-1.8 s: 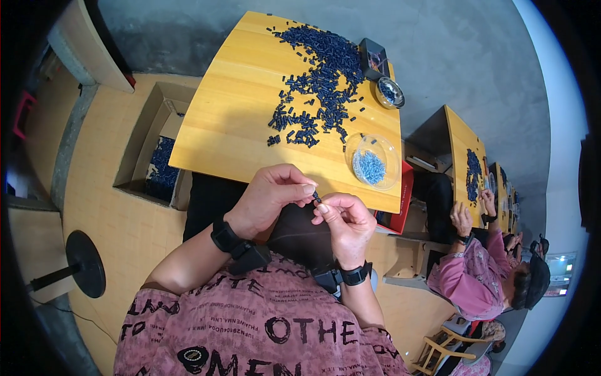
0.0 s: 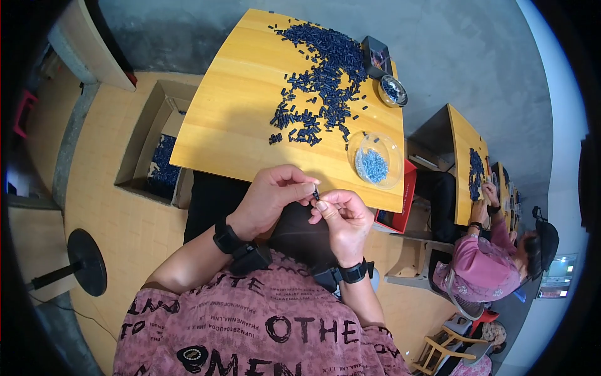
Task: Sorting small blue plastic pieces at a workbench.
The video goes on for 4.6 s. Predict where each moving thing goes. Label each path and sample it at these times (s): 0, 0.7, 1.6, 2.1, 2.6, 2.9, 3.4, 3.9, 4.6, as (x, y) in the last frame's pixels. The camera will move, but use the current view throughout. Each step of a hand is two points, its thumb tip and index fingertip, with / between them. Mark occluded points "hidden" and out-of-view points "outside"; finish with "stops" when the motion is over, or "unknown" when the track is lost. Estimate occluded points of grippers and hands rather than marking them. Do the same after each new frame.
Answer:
small dark blue plastic piece: (316, 195) (322, 187) (321, 193) (319, 183) (313, 173) (309, 165) hidden hidden hidden
left hand: (310, 189)/(316, 185) (313, 185)/(316, 180) (314, 191)/(319, 182) (311, 182)/(313, 176) (307, 170)/(311, 169) (308, 167)/(309, 165) (304, 175)/(304, 171) stops
right hand: (320, 202)/(322, 198) (321, 199)/(326, 195) (317, 202)/(335, 193) (321, 195)/(331, 195) (316, 183)/(321, 184) (314, 178)/(318, 178) (311, 178)/(314, 174) (306, 176)/(312, 175) (308, 181)/(315, 179)

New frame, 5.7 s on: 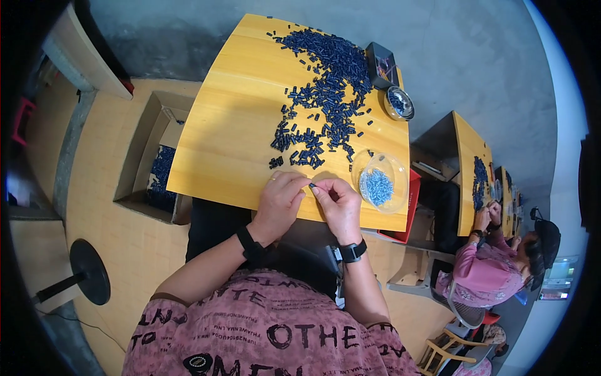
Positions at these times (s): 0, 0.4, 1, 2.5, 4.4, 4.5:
small dark blue plastic piece: (312, 185) (314, 193) (307, 198) hidden hidden hidden
left hand: (301, 192)/(306, 181) (306, 195)/(307, 190) (307, 199)/(305, 196) (257, 186)/(254, 182) (280, 170)/(283, 164) (280, 170)/(284, 164)
right hand: (316, 189)/(319, 186) (322, 194)/(319, 188) (312, 199)/(313, 196) (311, 192)/(312, 190) (375, 178)/(373, 174) (382, 176)/(380, 173)

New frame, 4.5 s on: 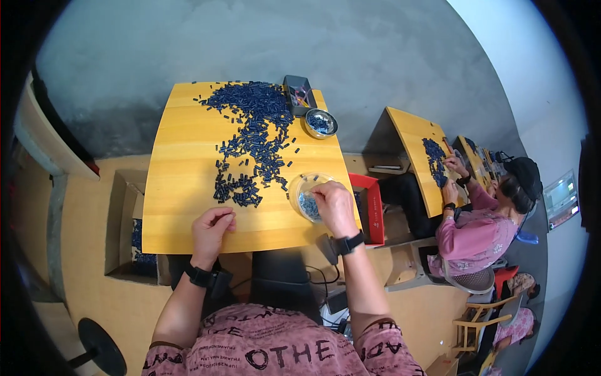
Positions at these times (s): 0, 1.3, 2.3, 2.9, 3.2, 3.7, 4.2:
small dark blue plastic piece: hidden (253, 224) (244, 235) (243, 234) (242, 236) (242, 233) (221, 222)
left hand: (229, 216)/(231, 210) (252, 231)/(250, 215) (239, 239)/(236, 231) (239, 238)/(239, 229) (236, 237)/(237, 228) (237, 236)/(239, 229) (216, 223)/(218, 217)
right hand: (319, 194)/(316, 192) (315, 201)/(315, 199) (255, 243)/(261, 234) (252, 244)/(253, 236) (252, 242)/(250, 235) (248, 241)/(249, 237) (246, 206)/(245, 202)

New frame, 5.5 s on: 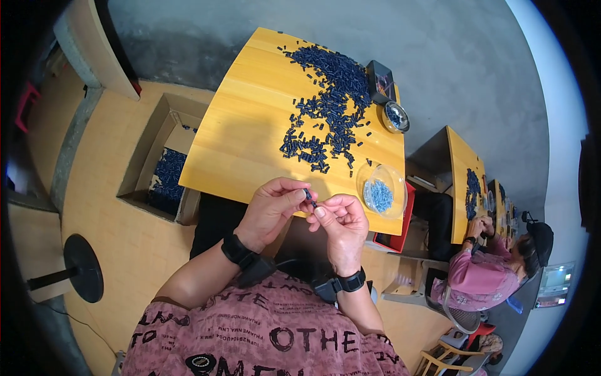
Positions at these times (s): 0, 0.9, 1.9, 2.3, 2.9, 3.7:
small dark blue plastic piece: (307, 194) (312, 202) (313, 206) (314, 206) (313, 210) (321, 209)
left hand: (299, 193)/(304, 185) (303, 201)/(308, 194) (306, 203)/(310, 196) (307, 204)/(311, 198) (305, 206)/(311, 198) (314, 207)/(320, 201)
right hand: (320, 209)/(328, 201) (322, 215)/(330, 210) (318, 216)/(324, 213) (318, 214)/(325, 213) (311, 220)/(325, 206) (319, 218)/(327, 219)

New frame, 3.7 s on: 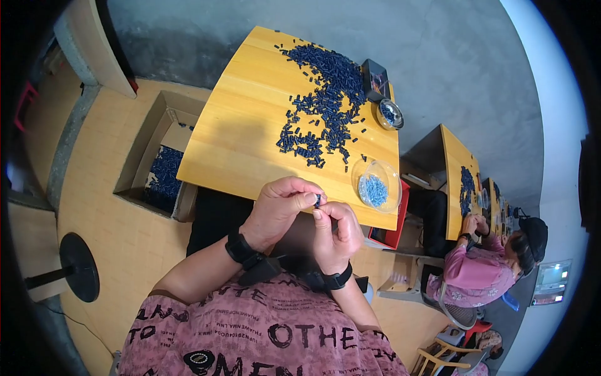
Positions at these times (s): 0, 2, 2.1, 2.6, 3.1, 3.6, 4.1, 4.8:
left hand: (311, 199)/(317, 193) (302, 185)/(301, 177) (301, 186)/(301, 178) (300, 184)/(301, 178) (171, 148)/(169, 140) (288, 165)/(291, 160) (298, 161)/(301, 154) (261, 150)/(259, 145)
right hand: (316, 210)/(324, 211) (301, 182)/(304, 184) (300, 183)/(305, 185) (304, 183)/(308, 185) (312, 165)/(314, 162) (322, 177)/(322, 177) (342, 180)/(345, 178) (371, 182)/(371, 182)

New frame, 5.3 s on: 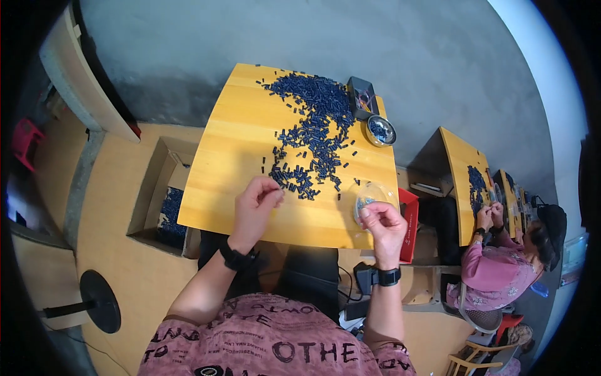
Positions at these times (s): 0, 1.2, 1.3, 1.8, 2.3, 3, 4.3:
small dark blue plastic piece: hidden (315, 232) (316, 233) (315, 238) (308, 236) (295, 235) (282, 222)
left hand: (275, 193)/(273, 187) (308, 234)/(313, 226) (308, 235)/(312, 228) (308, 237)/(313, 233) (302, 233)/(308, 228) (289, 233)/(294, 227) (274, 219)/(278, 214)
right hand: (364, 211)/(365, 209) (330, 239)/(335, 234) (325, 241)/(330, 236) (315, 243)/(324, 237) (316, 244)/(314, 237) (302, 239)/(300, 235) (311, 221)/(313, 214)

